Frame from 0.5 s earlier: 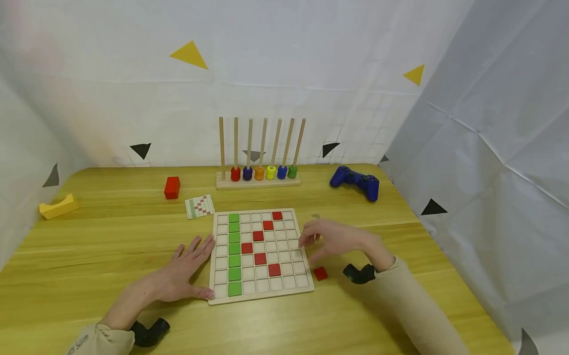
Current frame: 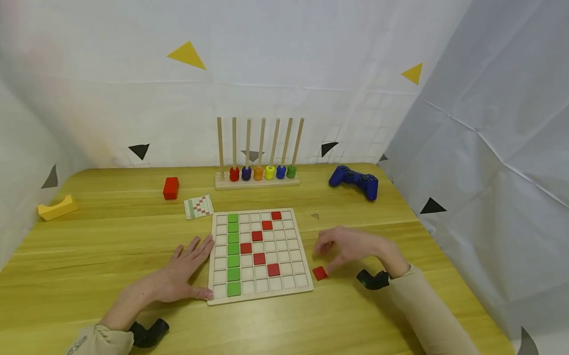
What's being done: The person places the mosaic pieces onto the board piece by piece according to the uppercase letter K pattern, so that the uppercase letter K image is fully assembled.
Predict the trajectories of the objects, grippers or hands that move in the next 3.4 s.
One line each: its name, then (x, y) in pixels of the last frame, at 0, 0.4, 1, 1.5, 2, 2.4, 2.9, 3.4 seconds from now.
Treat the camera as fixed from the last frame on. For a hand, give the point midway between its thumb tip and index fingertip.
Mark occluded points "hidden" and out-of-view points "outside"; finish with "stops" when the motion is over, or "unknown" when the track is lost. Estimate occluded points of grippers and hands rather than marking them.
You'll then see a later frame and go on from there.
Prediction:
red square mosaic tile: (319, 273) (319, 273) (319, 272) (318, 267) (315, 262) (293, 274) (289, 280) (288, 281)
right hand: (326, 266) (327, 274) (327, 273) (327, 271) (323, 266) (304, 276) (299, 280) (299, 281)

